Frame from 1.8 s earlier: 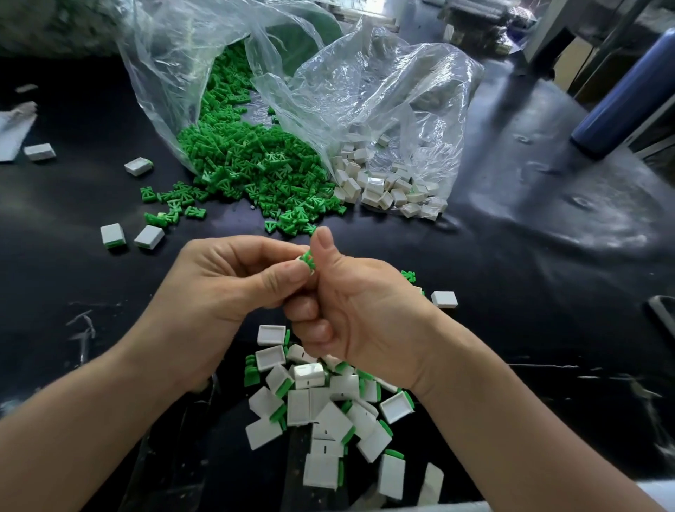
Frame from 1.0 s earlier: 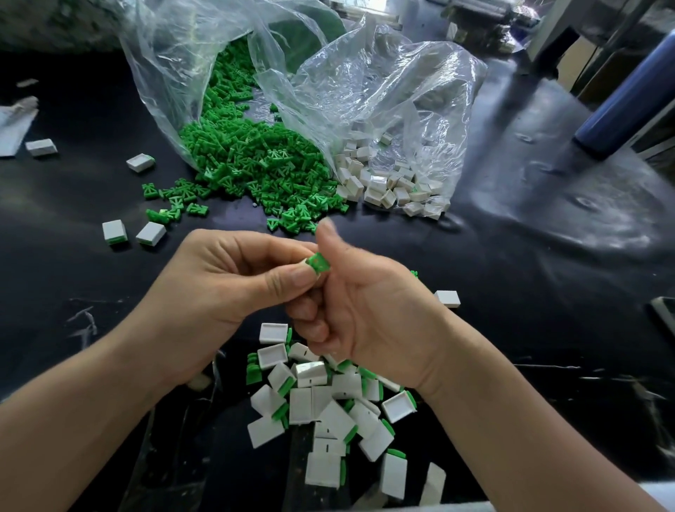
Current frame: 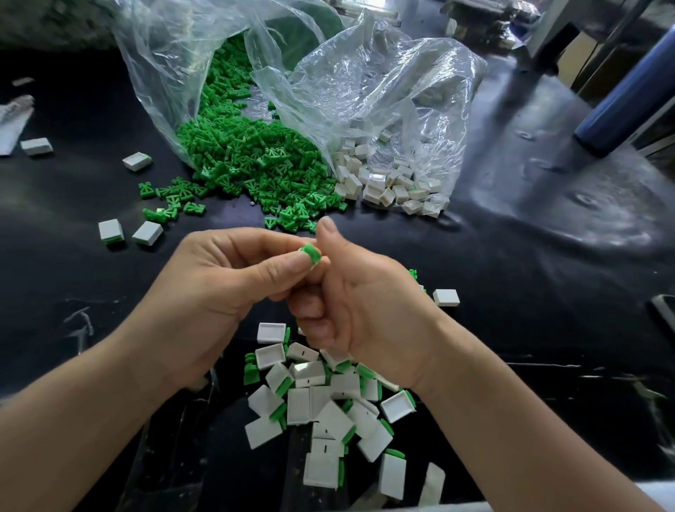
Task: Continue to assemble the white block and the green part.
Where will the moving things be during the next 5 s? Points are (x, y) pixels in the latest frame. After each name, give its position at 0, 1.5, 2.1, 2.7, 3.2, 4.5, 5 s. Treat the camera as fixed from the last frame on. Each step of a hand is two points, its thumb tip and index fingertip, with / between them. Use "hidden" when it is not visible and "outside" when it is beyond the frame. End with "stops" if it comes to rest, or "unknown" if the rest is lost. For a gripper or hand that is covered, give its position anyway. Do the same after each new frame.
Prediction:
white plastic block: (308, 259) hidden hidden (302, 268) (344, 387) stops
green plastic clip: (311, 252) hidden hidden (306, 252) (361, 386) stops
left hand: (323, 275)/(327, 259) (292, 283)/(323, 271) (293, 278)/(320, 265) (310, 287)/(321, 255) (325, 287)/(341, 275) (319, 282)/(329, 290) (319, 281)/(329, 288)
right hand: (305, 219)/(273, 273) (285, 248)/(268, 275) (285, 251)/(270, 275) (331, 206)/(311, 274) (347, 212)/(365, 267) (349, 213)/(337, 203) (324, 227)/(321, 221)

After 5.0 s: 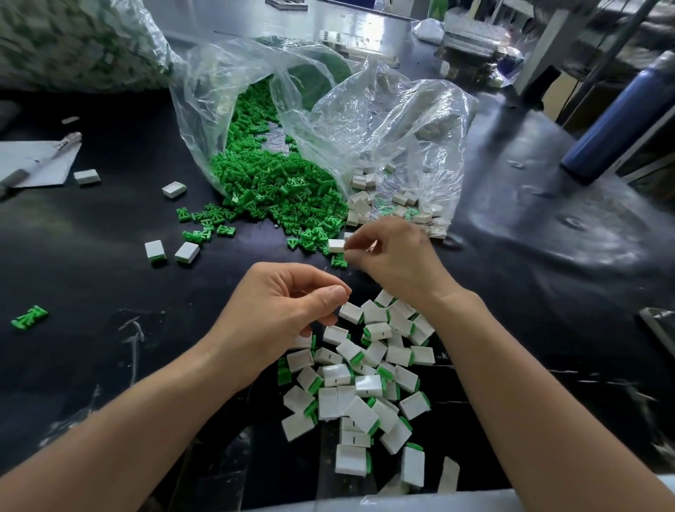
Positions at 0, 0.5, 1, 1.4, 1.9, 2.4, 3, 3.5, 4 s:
white plastic block: hidden hidden hidden (379, 256) (334, 277) (318, 263) (318, 262) (320, 272) (323, 276)
green plastic clip: hidden hidden hidden hidden (321, 259) (344, 246) (333, 257) (332, 270) (330, 274)
left hand: (344, 292)/(355, 298) (346, 293)/(354, 299) (344, 292)/(352, 297) (338, 290)/(347, 291) (339, 283)/(330, 259) (325, 275)/(317, 258) (318, 269)/(323, 256) (329, 281)/(324, 269) (333, 287)/(336, 283)
right hand: (342, 247)/(339, 241) (337, 248)/(340, 243) (338, 256)/(326, 245) (355, 248)/(360, 245) (317, 253)/(321, 256) (346, 237)/(351, 241) (334, 253)/(328, 251) (335, 261)/(321, 265) (330, 263)/(345, 284)

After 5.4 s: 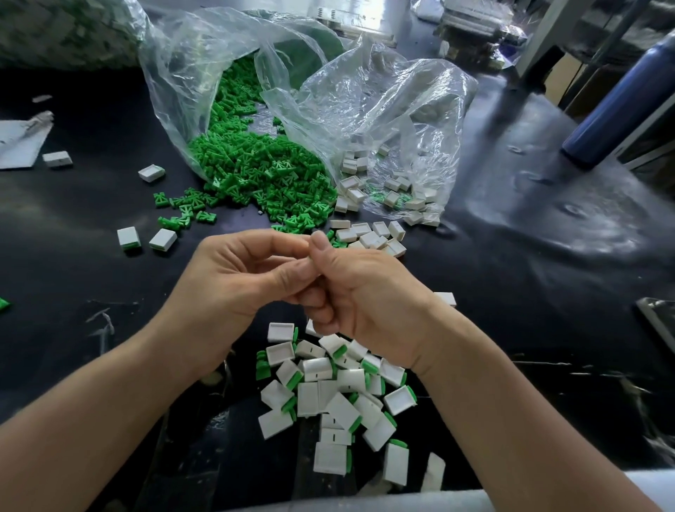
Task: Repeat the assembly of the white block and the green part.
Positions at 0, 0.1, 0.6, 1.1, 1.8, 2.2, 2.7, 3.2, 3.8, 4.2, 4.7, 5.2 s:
white plastic block: hidden hidden (311, 268) (308, 274) (306, 271) (304, 269) (349, 360) stops
green plastic clip: (315, 257) (315, 256) (309, 257) hidden hidden (309, 256) (358, 372) stops
white plastic block: hidden hidden hidden hidden hidden hidden (362, 245) (360, 247) (310, 249) (285, 249) (308, 270) (304, 266)
left hand: (317, 271)/(328, 265) (320, 270)/(331, 266) (311, 280)/(326, 260) (312, 278)/(333, 268) (302, 278)/(326, 269) (315, 283)/(322, 257) (337, 295)/(350, 275) (332, 289)/(345, 277) (305, 261)/(310, 246) (297, 259)/(297, 252) (316, 286)/(318, 274) (313, 278)/(319, 266)
right hand: (299, 232)/(291, 293) (300, 227)/(290, 285) (302, 238)/(303, 281) (301, 241)/(283, 297) (291, 240)/(270, 257) (309, 219)/(312, 299) (347, 249)/(358, 233) (352, 247)/(357, 229) (301, 256)/(311, 235) (333, 236)/(329, 224) (329, 248)/(325, 228) (345, 248)/(336, 237)

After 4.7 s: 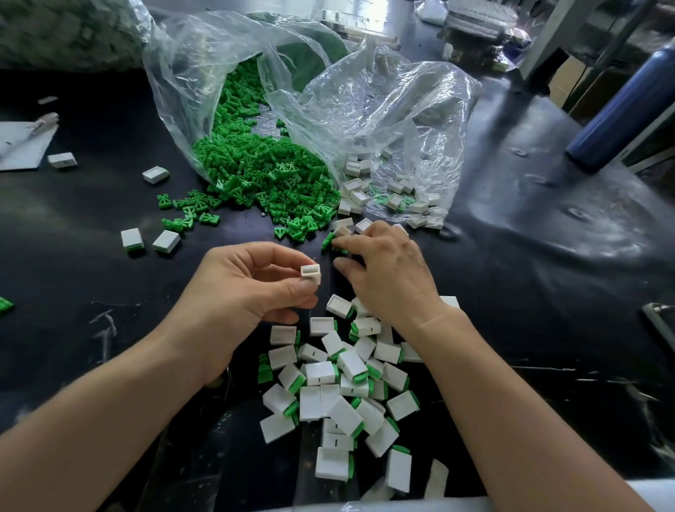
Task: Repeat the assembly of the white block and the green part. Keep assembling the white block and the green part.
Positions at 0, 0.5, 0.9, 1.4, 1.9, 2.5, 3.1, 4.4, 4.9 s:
white plastic block: (311, 273) (306, 270) (303, 267) (303, 271) (303, 285) (308, 267) (312, 264) hidden hidden
green plastic clip: (340, 248) (332, 252) (324, 256) (315, 269) (314, 285) (314, 265) (319, 262) hidden hidden
left hand: (320, 290)/(322, 277) (316, 282)/(322, 270) (316, 280)/(322, 272) (318, 280)/(322, 273) (315, 294)/(318, 291) (323, 283)/(331, 278) (324, 280)/(338, 264) (316, 305)/(327, 276) (310, 287)/(324, 275)
right hand: (332, 251)/(329, 231) (348, 251)/(339, 239) (325, 251)/(327, 250) (315, 264)/(317, 267) (313, 280)/(327, 293) (313, 260)/(326, 288) (310, 229)/(299, 288) (292, 255)/(302, 288) (289, 254)/(296, 285)

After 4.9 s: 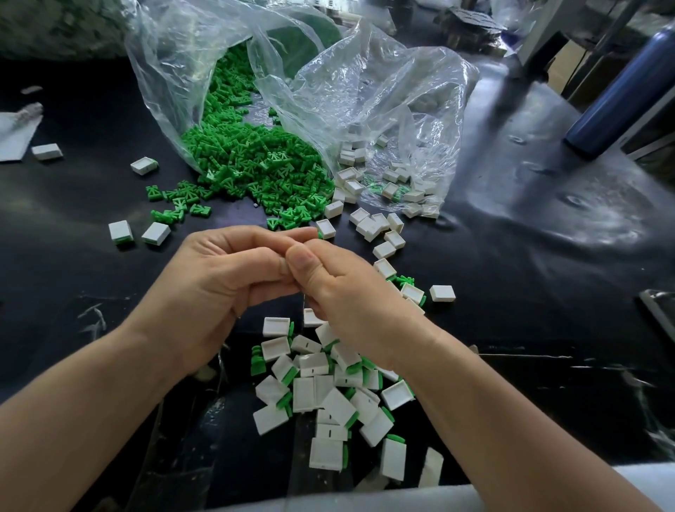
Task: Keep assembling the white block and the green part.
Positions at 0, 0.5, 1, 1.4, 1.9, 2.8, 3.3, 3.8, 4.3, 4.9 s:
white plastic block: hidden (301, 265) (307, 299) (313, 329) stops
green plastic clip: hidden (305, 250) (315, 296) (324, 336) stops
white plastic block: (384, 250) (384, 250) (384, 250) (386, 246) (299, 264) (298, 263) (300, 261) (303, 260) (301, 259) (302, 279)
green plastic clip: (312, 240) (312, 240) (312, 240) (312, 240) (315, 248) (319, 260) (321, 254) (308, 255) (306, 254) (305, 275)
left hand: (299, 276)/(313, 264) (304, 267)/(322, 254) (342, 310)/(341, 269) (301, 261)/(320, 259) (304, 270)/(308, 251) (304, 273)/(308, 253) (304, 277)/(309, 259) (306, 276)/(310, 260) (306, 275)/(316, 268) (312, 291)/(316, 287)
right hand: (278, 244)/(285, 275) (300, 220)/(289, 296) (384, 218)/(374, 216) (385, 242)/(374, 233) (298, 272)/(289, 250) (320, 251)/(323, 244) (321, 249)/(318, 246) (306, 252)/(302, 254) (305, 245)/(318, 275) (302, 266)/(324, 281)

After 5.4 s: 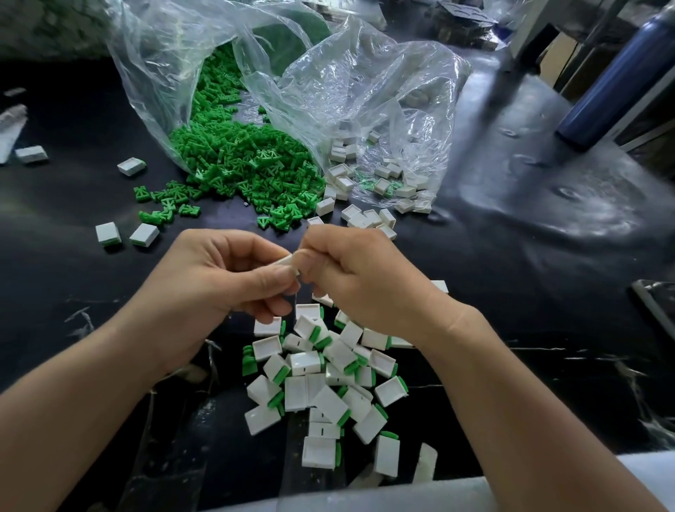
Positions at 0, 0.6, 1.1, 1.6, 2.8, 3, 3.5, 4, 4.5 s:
white plastic block: (286, 262) (285, 247) (289, 253) (292, 258) hidden hidden hidden (281, 260) (292, 264)
green plastic clip: (294, 262) (295, 243) (290, 246) (287, 248) hidden hidden hidden (285, 245) (293, 249)
left hand: (297, 282)/(314, 268) (305, 266)/(308, 251) (299, 265)/(317, 257) (285, 264)/(310, 238) (285, 268)/(305, 245) (277, 258)/(305, 240) (281, 274)/(304, 244) (290, 262)/(299, 244) (289, 263)/(310, 247)
right hand: (294, 253)/(307, 279) (292, 210)/(261, 282) (277, 230)/(279, 281) (283, 221)/(277, 267) (272, 235)/(257, 252) (270, 234)/(252, 251) (272, 233)/(259, 251) (299, 208)/(306, 269) (315, 225)/(321, 244)

